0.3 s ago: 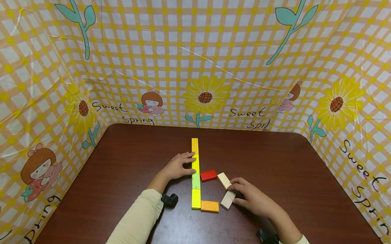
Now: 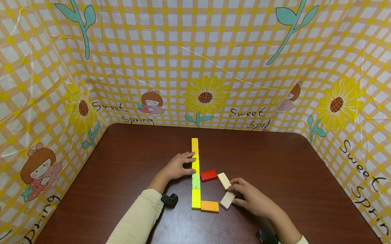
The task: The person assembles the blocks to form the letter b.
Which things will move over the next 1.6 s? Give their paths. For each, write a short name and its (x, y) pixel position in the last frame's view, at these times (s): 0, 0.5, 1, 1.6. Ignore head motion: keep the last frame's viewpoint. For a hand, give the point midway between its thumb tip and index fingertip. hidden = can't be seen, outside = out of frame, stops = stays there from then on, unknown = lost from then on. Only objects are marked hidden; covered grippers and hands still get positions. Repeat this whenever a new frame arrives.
right hand: (239, 195) (238, 195) (237, 195) (234, 188)

